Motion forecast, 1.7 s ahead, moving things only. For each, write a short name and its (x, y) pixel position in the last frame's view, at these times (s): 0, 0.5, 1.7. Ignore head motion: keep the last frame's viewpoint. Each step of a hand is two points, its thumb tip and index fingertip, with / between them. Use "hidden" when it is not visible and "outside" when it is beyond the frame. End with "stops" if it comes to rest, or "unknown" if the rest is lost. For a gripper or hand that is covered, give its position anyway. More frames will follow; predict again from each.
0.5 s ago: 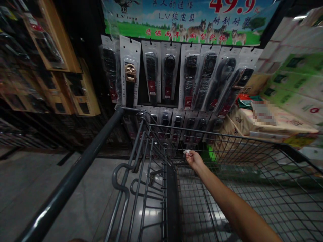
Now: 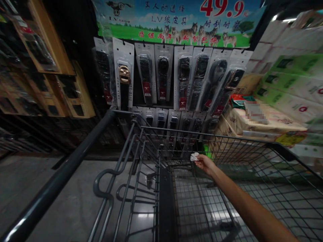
right hand: (196, 158)/(196, 156) (195, 162)/(196, 159) (188, 161)/(192, 160)

